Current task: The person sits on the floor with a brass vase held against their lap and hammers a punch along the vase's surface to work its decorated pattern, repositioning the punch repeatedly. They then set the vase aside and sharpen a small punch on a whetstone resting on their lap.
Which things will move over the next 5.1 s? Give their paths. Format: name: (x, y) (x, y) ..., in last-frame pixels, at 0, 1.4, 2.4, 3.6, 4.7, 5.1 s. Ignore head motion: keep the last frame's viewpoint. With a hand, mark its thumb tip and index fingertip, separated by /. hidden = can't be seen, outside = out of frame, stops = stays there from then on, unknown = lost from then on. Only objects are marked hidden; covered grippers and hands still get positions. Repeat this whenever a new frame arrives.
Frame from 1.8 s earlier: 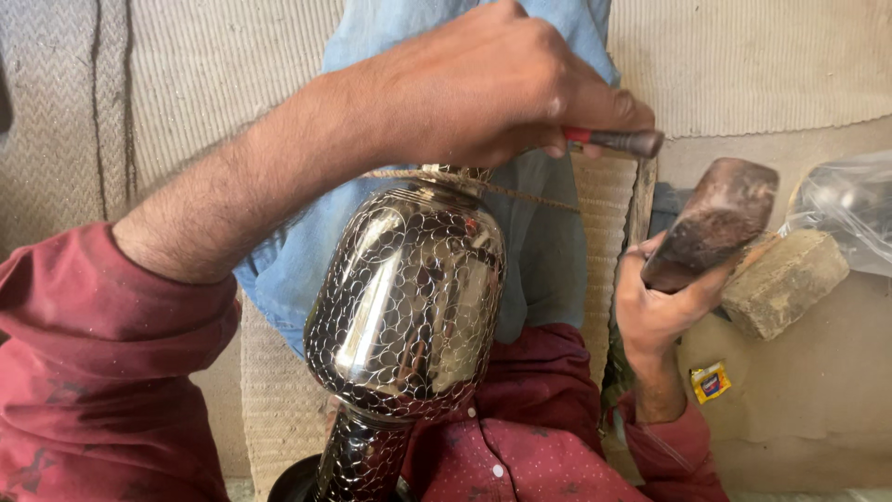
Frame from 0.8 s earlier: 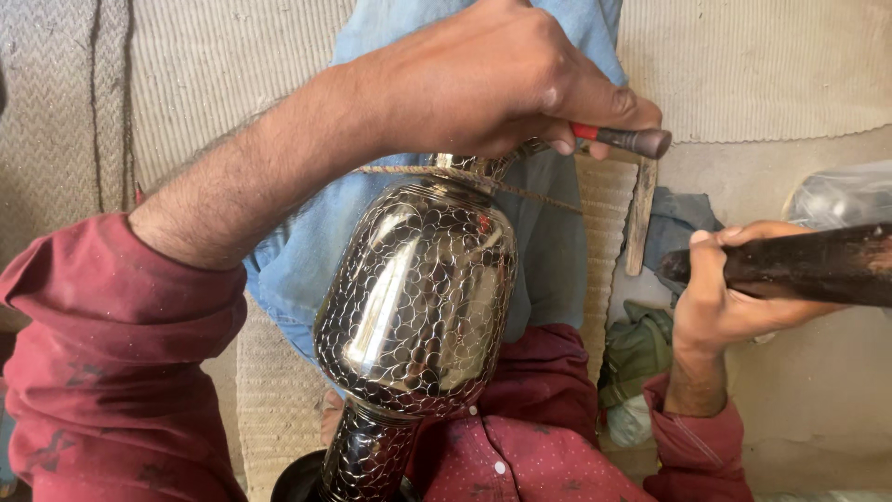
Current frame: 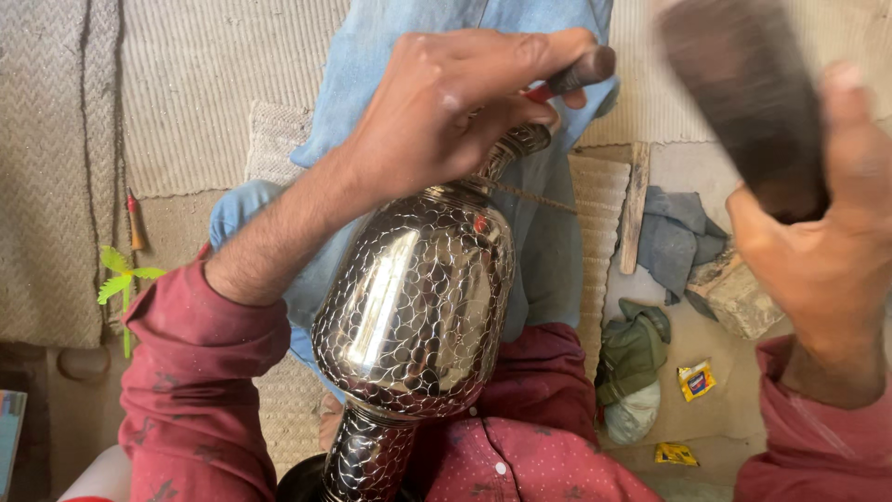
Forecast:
metal punch with red band: (552, 86) (558, 112) (571, 137) (533, 95) (468, 56) (476, 57)
dark wooden mallet: (748, 109) (876, 181) (711, 186) (779, 89) (718, 43) (698, 28)
left hand: (537, 111)/(585, 44) (545, 134)/(595, 78) (559, 152)/(639, 131) (521, 116)/(567, 58) (482, 90)/(477, 18) (487, 89)/(489, 13)
right hand: (766, 185)/(832, 111) (764, 208)/(886, 139) (670, 234)/(749, 203) (724, 181)/(855, 101) (797, 74)/outside (797, 101)/(845, 25)

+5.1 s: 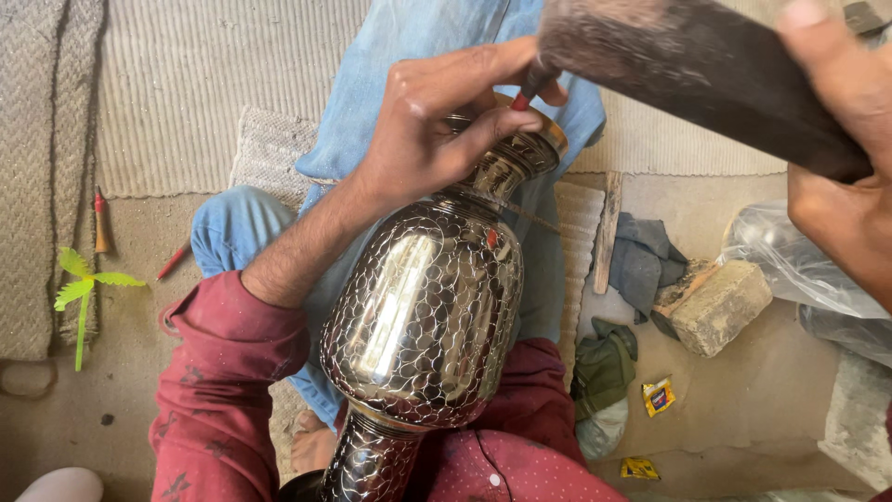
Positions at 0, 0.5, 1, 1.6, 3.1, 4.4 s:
metal punch with red band: (528, 89) (565, 144) (557, 161) (343, 220) (663, 200) (657, 205)
dark wooden mallet: (704, 77) (769, 175) (822, 268) (604, 350) (726, 296) (742, 295)
left hand: (532, 119)/(549, 51) (544, 162)/(601, 120) (540, 179)/(606, 142) (358, 229)/(350, 199) (629, 205)/(700, 189) (639, 218)/(710, 206)
right hand: (788, 147)/(833, 86) (755, 211)/(819, 167) (727, 243)/(787, 222) (555, 429)/(564, 346) (628, 304)/(671, 269) (659, 280)/(781, 281)

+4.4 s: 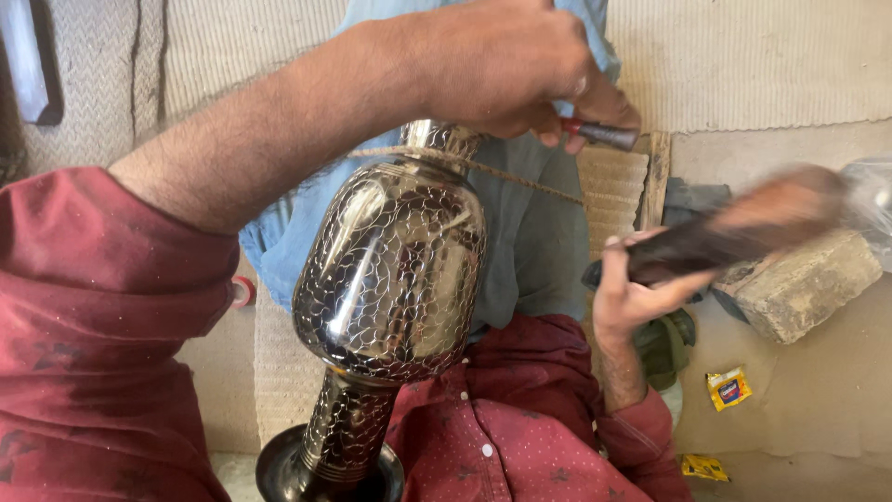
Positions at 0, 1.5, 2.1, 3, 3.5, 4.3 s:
metal punch with red band: (577, 128) (554, 90) (544, 93) (555, 100) (549, 129) (550, 115)
dark wooden mallet: (718, 234) (755, 139) (689, 126) (666, 196) (639, 183) (725, 252)
left hand: (559, 145)/(638, 123) (514, 102)/(566, 59) (514, 104)/(567, 74) (542, 121)/(624, 83) (529, 124)/(610, 123) (538, 124)/(610, 102)
right hand: (623, 224)/(765, 215) (691, 207)/(777, 167) (697, 199)/(758, 159) (600, 212)/(708, 182) (611, 206)/(721, 193) (638, 213)/(783, 220)

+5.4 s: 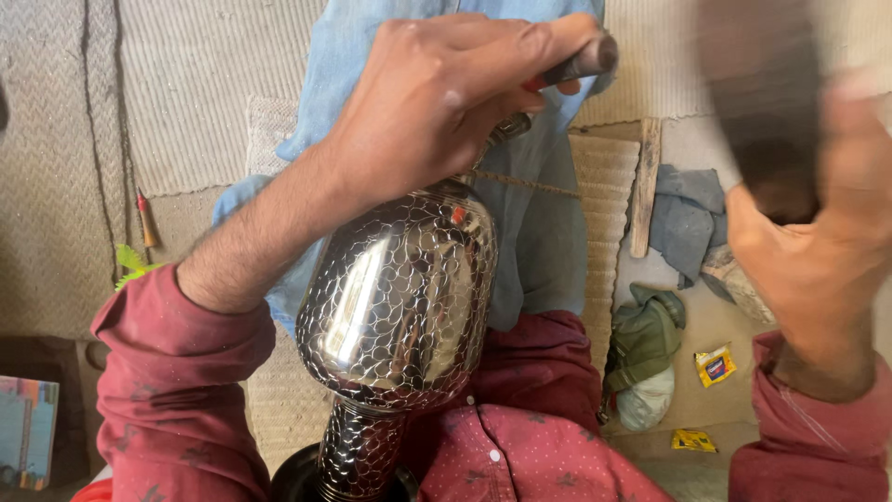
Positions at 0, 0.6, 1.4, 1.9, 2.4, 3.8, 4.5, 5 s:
metal punch with red band: (553, 75) (534, 80) (558, 143) (551, 126) (521, 82) (514, 105) (289, 200) (241, 172)
dark wooden mallet: (764, 98) (721, 109) (669, 201) (772, 261) (706, 93) (772, 126) (577, 296) (545, 287)
left hand: (522, 91)/(568, 42) (515, 102)/(553, 46) (530, 151)/(614, 133) (532, 137)/(613, 123) (501, 102)/(553, 42) (495, 131)/(546, 77) (308, 206)/(291, 168) (330, 204)/(334, 197)
right hand: (763, 186)/(837, 115) (763, 190)/(839, 134) (638, 226)/(707, 226) (677, 226)/(786, 228) (721, 192)/(820, 119) (707, 186)/(780, 134) (524, 386)/(537, 293) (522, 364)/(525, 289)

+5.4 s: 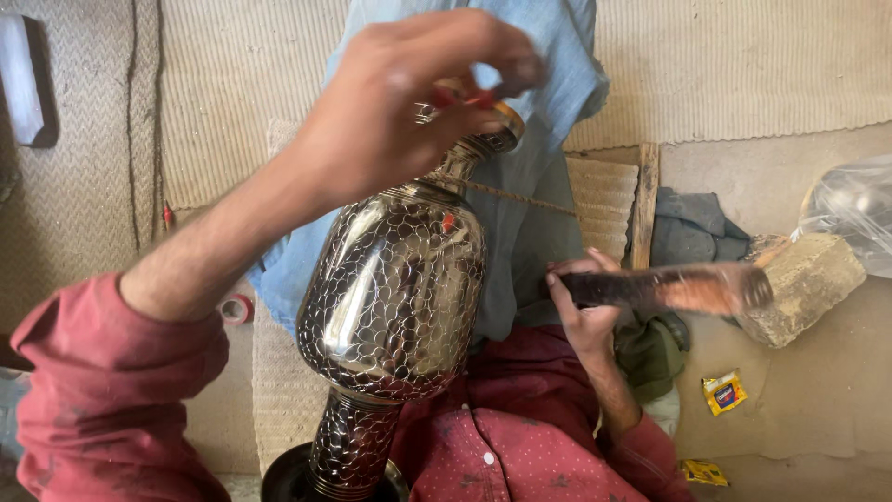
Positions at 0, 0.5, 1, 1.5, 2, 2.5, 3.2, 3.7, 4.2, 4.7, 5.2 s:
metal punch with red band: (491, 92) (572, 144) (566, 163) (561, 146) (554, 142) (537, 93) (515, 107) (531, 145) (527, 136) (500, 103) (490, 95)
dark wooden mallet: (662, 289) (688, 239) (728, 301) (734, 272) (723, 217) (674, 126) (764, 203) (729, 236) (723, 253) (738, 190) (747, 189)
left hand: (498, 121)/(510, 79) (530, 158)/(621, 136) (537, 171)/(622, 164) (542, 153)/(626, 132) (531, 136)/(610, 120) (510, 115)/(564, 52) (498, 126)/(526, 78) (488, 124)/(581, 127) (506, 133)/(579, 130) (481, 124)/(531, 73) (478, 109)/(509, 54)
right hand: (551, 265)/(593, 231) (575, 269)/(616, 240) (628, 264)/(713, 264) (636, 244)/(743, 246) (631, 231)/(753, 221) (673, 200)/(748, 148) (704, 206)/(786, 148) (629, 229)/(721, 205) (643, 240)/(778, 245) (669, 209)/(738, 175) (696, 185)/(739, 140)

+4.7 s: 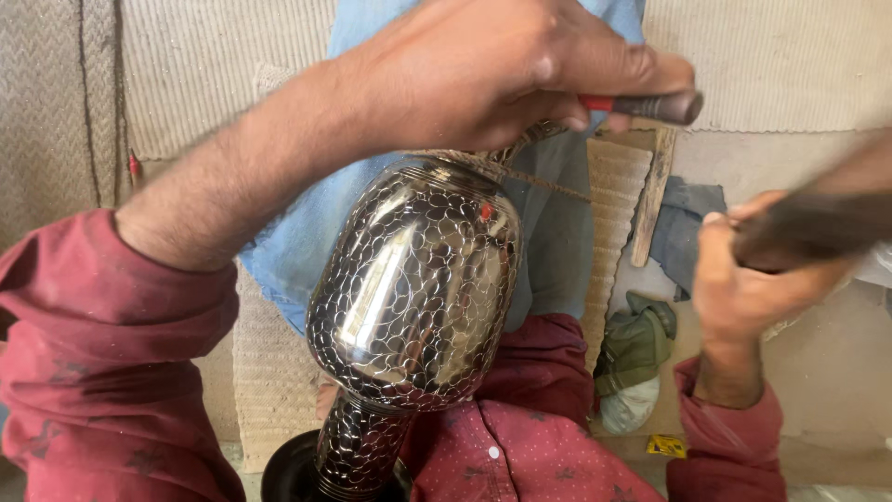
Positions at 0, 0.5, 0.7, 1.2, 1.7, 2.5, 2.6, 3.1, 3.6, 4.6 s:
metal punch with red band: (616, 105) (604, 93) (598, 77) (552, 58) (580, 98) (588, 104) (588, 111) (558, 59) (513, 51) (499, 62)
dark wooden mallet: (822, 216) (839, 218) (843, 172) outside (861, 226) (831, 239) (837, 247) (777, 79) (883, 44) (768, 45)
left hand: (579, 124)/(676, 76) (578, 105)/(653, 47) (556, 93)/(638, 40) (535, 102)/(566, 17) (551, 115)/(618, 66) (550, 122)/(638, 76) (550, 123)/(645, 84) (538, 93)/(589, 15) (514, 83)/(522, 1) (497, 93)/(512, 26)
right hand: (733, 224)/(830, 201) (773, 204)/(845, 165) (770, 187)/(819, 139) (825, 178)/(834, 163) (796, 212)/(845, 186) (765, 227)/(888, 197) (779, 222)/(888, 192) (808, 177)/(808, 171) (865, 143)/(848, 118) outside/(886, 110)

